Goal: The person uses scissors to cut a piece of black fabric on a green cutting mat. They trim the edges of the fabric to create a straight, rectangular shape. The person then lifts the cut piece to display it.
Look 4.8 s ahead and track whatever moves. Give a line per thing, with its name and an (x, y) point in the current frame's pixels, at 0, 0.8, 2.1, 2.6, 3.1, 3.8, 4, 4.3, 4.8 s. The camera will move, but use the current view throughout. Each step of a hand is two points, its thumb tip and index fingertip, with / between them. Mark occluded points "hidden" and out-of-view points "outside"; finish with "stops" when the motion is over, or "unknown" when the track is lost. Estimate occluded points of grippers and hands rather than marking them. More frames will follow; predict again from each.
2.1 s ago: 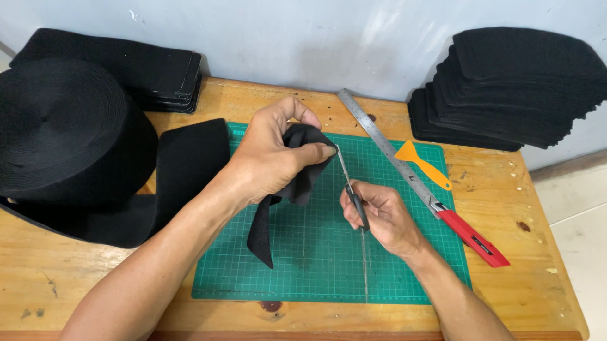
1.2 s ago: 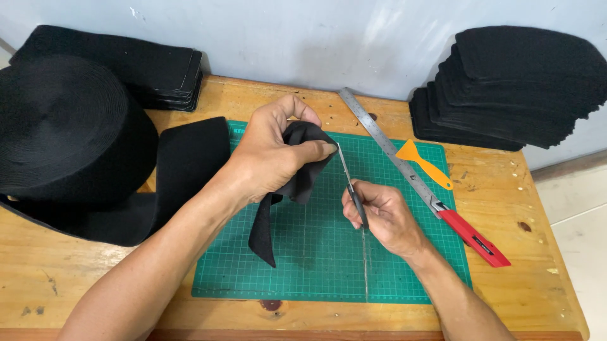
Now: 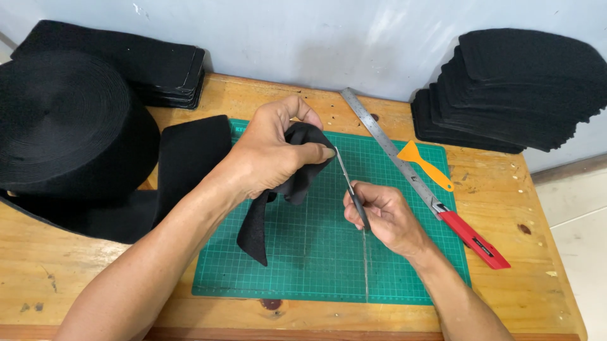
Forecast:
black-handled scissors: (352, 190) (351, 191) (352, 192) (350, 191) (353, 187) (365, 179) (368, 178) (363, 183) (358, 185)
rectangular black fabric piece: (292, 178) (290, 179) (290, 183) (290, 183) (291, 181) (303, 171) (316, 172) (324, 177) (327, 182)
left hand: (326, 158)/(322, 136) (324, 157)/(322, 137) (321, 154)/(319, 134) (319, 156)/(320, 136) (322, 157)/(321, 136) (328, 140)/(324, 123) (335, 137)/(323, 120) (344, 138)/(329, 129) (344, 141)/(328, 135)
right hand: (339, 208)/(352, 224) (338, 209)/(352, 222) (342, 211)/(350, 226) (339, 206)/(353, 221) (342, 203)/(353, 221) (356, 187)/(357, 207) (359, 189)/(355, 206) (346, 193)/(347, 208) (338, 198)/(344, 210)

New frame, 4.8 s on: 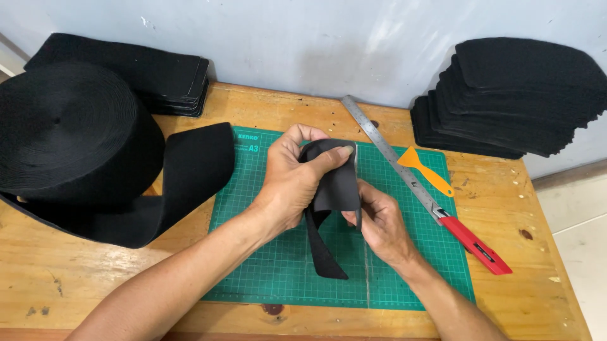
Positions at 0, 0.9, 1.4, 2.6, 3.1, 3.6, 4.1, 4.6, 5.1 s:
rectangular black fabric piece: (328, 188) (327, 186) (326, 186) (321, 183) (316, 182) (314, 182) (312, 182) (306, 183) (303, 183)
left hand: (344, 148)/(328, 142) (342, 147)/(326, 140) (344, 149)/(328, 140) (338, 148)/(331, 132) (336, 149)/(328, 132) (334, 150)/(327, 132) (331, 151)/(326, 132) (330, 154)/(328, 134) (325, 155)/(325, 132)
right hand: (339, 203)/(345, 216) (343, 201)/(348, 215) (343, 201)/(348, 216) (348, 202)/(352, 218) (354, 199)/(356, 218) (351, 201)/(353, 221) (350, 203)/(354, 221) (347, 205)/(356, 222) (345, 207)/(357, 225)

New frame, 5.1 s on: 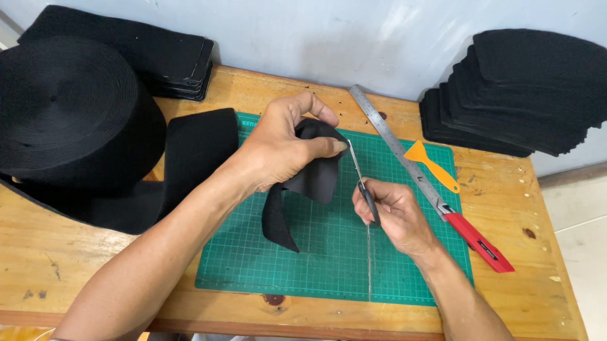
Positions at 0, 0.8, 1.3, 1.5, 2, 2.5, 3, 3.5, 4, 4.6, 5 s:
black-handled scissors: (362, 185) (357, 189) (357, 188) (357, 188) (362, 185) (366, 185) (486, 175) (440, 157) (495, 139) (438, 143) (390, 174)
rectangular black fabric piece: (310, 174) (303, 177) (303, 177) (303, 178) (304, 176) (307, 175) (332, 187) (335, 176) (298, 195) (288, 174) (315, 199)
left hand: (335, 146)/(335, 122) (328, 152)/(331, 128) (327, 152)/(332, 131) (326, 148)/(331, 128) (327, 146)/(329, 126) (330, 145)/(330, 126) (350, 154)/(349, 162) (348, 138)/(354, 139) (321, 102)/(325, 117) (300, 79)/(289, 108) (328, 127)/(322, 148)
right hand: (353, 200)/(363, 219) (348, 205)/(363, 221) (348, 206)/(362, 224) (349, 202)/(366, 221) (350, 198)/(363, 216) (351, 196)/(360, 215) (398, 202)/(393, 161) (386, 172)/(399, 154) (441, 147)/(424, 150) (396, 162)/(421, 156) (377, 200)/(370, 196)

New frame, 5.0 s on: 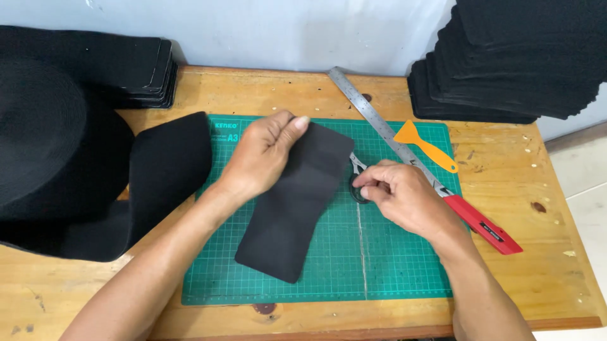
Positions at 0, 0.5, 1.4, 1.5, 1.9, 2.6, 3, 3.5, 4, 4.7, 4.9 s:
rectangular black fabric piece: (296, 200) (326, 230) (357, 133) (360, 137) (343, 117) (339, 139) (335, 148) (333, 149) (333, 148) (341, 130) (347, 129)
left hand: (300, 120)/(298, 144) (328, 145)/(330, 173) (285, 107)/(265, 112) (280, 124)/(279, 109) (269, 102)/(247, 57) (219, 120)/(233, 110) (201, 131)/(228, 122) (206, 129)/(234, 108) (232, 110)/(242, 111) (270, 113)/(263, 102) (267, 112)/(267, 97)
right hand: (365, 191)/(358, 188) (372, 201)/(396, 201) (434, 133)/(431, 140) (436, 124)/(439, 135) (470, 132)/(446, 123) (401, 146)/(401, 133) (395, 152)/(390, 140) (393, 152)/(388, 141) (396, 151)/(390, 138) (414, 135)/(436, 121) (421, 132)/(442, 120)

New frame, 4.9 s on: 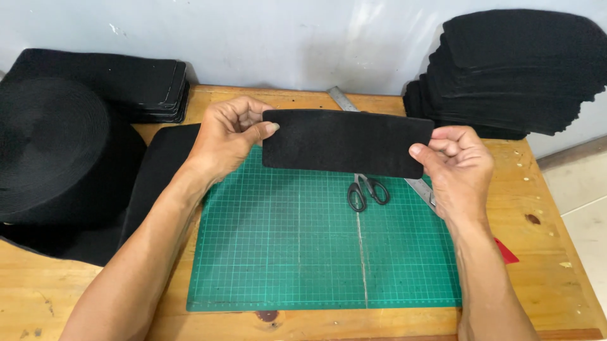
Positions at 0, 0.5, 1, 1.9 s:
rectangular black fabric piece: (347, 143) (356, 139) (428, 119) (542, 34)
left hand: (274, 127)/(274, 114) (282, 120)/(272, 116) (354, 95)/(337, 88) (485, 11)/(464, 9)
right hand: (416, 146)/(436, 136) (431, 139)/(449, 134) (516, 116)/(539, 115) outside

